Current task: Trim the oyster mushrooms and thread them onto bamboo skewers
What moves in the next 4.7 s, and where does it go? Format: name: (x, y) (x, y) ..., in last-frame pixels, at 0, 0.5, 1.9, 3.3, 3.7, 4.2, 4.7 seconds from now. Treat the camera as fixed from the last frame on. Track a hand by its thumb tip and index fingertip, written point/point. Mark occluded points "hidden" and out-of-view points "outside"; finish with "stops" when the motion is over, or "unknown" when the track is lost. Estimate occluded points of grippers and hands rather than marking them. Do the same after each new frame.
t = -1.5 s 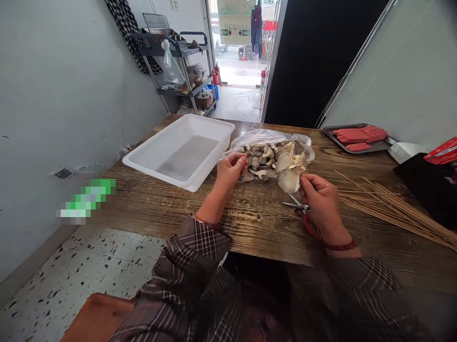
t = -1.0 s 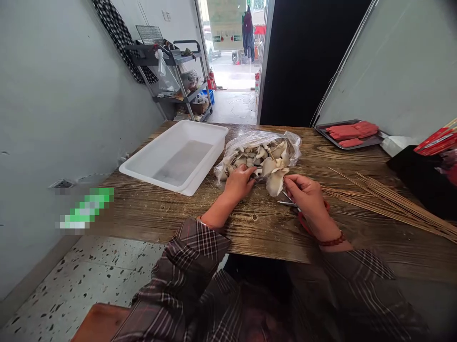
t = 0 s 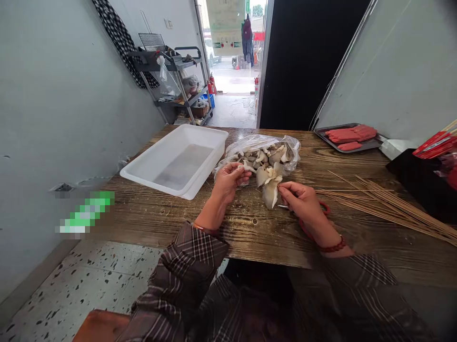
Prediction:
bamboo skewer with oyster mushrooms: (269, 185) (265, 186) (266, 186) (265, 190) (264, 188) (262, 185) (258, 182)
small oyster mushroom piece: (245, 167) (250, 167) (252, 167) (256, 177) (258, 172) (258, 169) (253, 165)
left hand: (248, 167)/(242, 168) (252, 168)/(244, 168) (252, 170)/(248, 170) (258, 173)/(256, 174) (258, 174)/(255, 174) (256, 170)/(254, 170) (256, 169)/(255, 170)
right hand: (278, 189)/(274, 191) (272, 193)/(269, 198) (272, 193)/(270, 198) (274, 192)/(270, 196) (273, 193)/(268, 195) (272, 194)/(267, 195) (269, 193)/(264, 193)

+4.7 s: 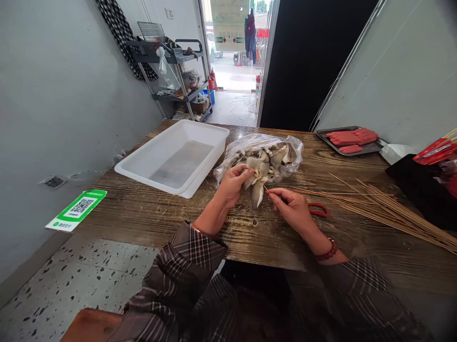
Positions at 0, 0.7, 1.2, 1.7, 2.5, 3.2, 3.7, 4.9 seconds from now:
bamboo skewer with oyster mushrooms: (259, 182) (261, 184) (266, 191) (284, 182) (279, 180) (279, 179) (271, 185) (264, 190)
small oyster mushroom piece: (255, 165) (257, 167) (264, 173) hidden hidden hidden hidden hidden
left hand: (258, 170)/(256, 170) (260, 172)/(259, 176) (268, 178)/(268, 183) (242, 167)/(245, 166) (230, 178)/(236, 170) (235, 170)/(239, 168) (244, 166)/(245, 166) (247, 170)/(244, 172)
right hand: (270, 194)/(265, 194) (272, 195)/(266, 194) (275, 196)/(271, 200) (293, 188)/(290, 190) (286, 190)/(282, 194) (285, 191)/(282, 193) (279, 196)/(276, 198) (272, 201)/(269, 206)

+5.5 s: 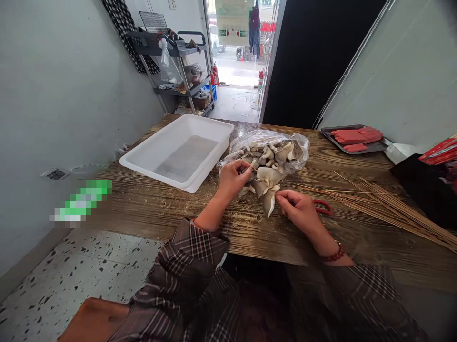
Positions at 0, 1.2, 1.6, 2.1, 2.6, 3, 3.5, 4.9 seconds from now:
bamboo skewer with oyster mushrooms: (268, 185) (269, 186) (277, 179) (275, 179) (272, 182) (269, 185) stops
grey oyster mushroom piece: (253, 167) (261, 174) hidden hidden hidden hidden hidden hidden
slender oyster mushroom piece: hidden hidden (255, 179) (247, 170) (243, 165) (249, 155) (253, 156) (262, 163)
left hand: (252, 170)/(251, 172) (263, 173)/(259, 176) (254, 183)/(258, 181) (252, 170)/(251, 169) (245, 164)/(241, 163) (248, 162)/(245, 162) (251, 163)/(247, 166) (263, 171)/(259, 180)
right hand: (278, 197)/(274, 202) (276, 197)/(274, 201) (285, 191)/(283, 193) (284, 192)/(281, 194) (281, 195)/(278, 197) (278, 197)/(274, 200) stops

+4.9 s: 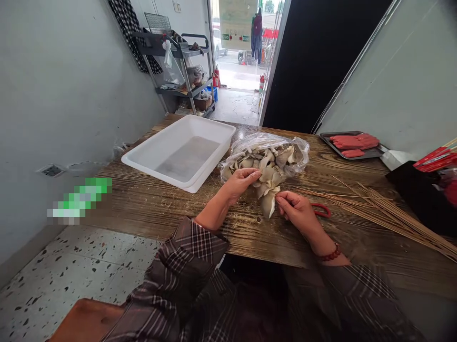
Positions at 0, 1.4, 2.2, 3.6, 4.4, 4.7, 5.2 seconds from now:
bamboo skewer with oyster mushrooms: (268, 188) (268, 189) (267, 183) (268, 182) (292, 175) stops
left hand: (265, 173)/(261, 182) (269, 175)/(266, 182) (274, 180)/(270, 175) (268, 174)/(269, 174) (243, 173)/(244, 172) (250, 172)/(244, 171) (251, 169)/(248, 166)
right hand: (276, 198)/(273, 204) (278, 196)/(272, 198) (275, 195)/(271, 199) (276, 195)/(274, 202) (298, 187)/(292, 190) stops

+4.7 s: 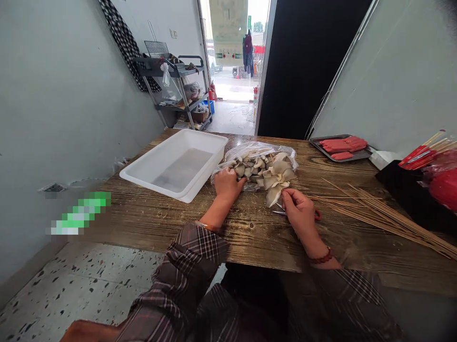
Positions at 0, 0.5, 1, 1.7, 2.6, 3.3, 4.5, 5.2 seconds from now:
bamboo skewer with oyster mushrooms: (277, 181) (277, 179) (267, 185) (263, 187) (259, 190) (260, 190) (258, 190) (256, 195)
round-capped oyster mushroom piece: (239, 173) (241, 174) (242, 169) (241, 170) (240, 171) (241, 172) (245, 177) (247, 180)
left hand: (243, 179)/(237, 178) (242, 177)/(238, 174) (240, 172)/(234, 171) (247, 176)/(245, 172) (239, 169)/(235, 168) (241, 172)/(235, 173) (247, 178)/(241, 178) (248, 177)/(245, 180)
right hand: (283, 192)/(279, 197) (284, 191)/(280, 196) (276, 198)/(274, 203) (272, 200)/(270, 205) (268, 203)/(267, 210) (268, 203)/(267, 210) (268, 202)/(268, 210) (265, 205)/(265, 210)

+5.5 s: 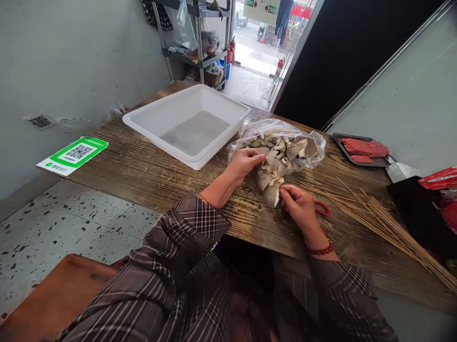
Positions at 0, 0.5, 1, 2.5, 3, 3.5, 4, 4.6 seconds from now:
bamboo skewer with oyster mushrooms: (271, 179) (274, 173) (291, 168) (333, 158) (210, 79) (195, 105) (200, 114) (225, 109)
left hand: (269, 156)/(264, 160) (264, 142)/(263, 149) (253, 134)/(254, 141) (298, 189)/(285, 192) (199, 124)/(192, 123) (177, 130)/(177, 126) (179, 117)/(174, 118) (299, 169)/(287, 167)
right hand: (280, 190)/(276, 192) (283, 187)/(279, 191) (295, 181)/(288, 183) (312, 180)/(299, 171) (301, 183)/(291, 177) (296, 182)/(287, 177) (296, 182)/(286, 179) (317, 186)/(308, 181)

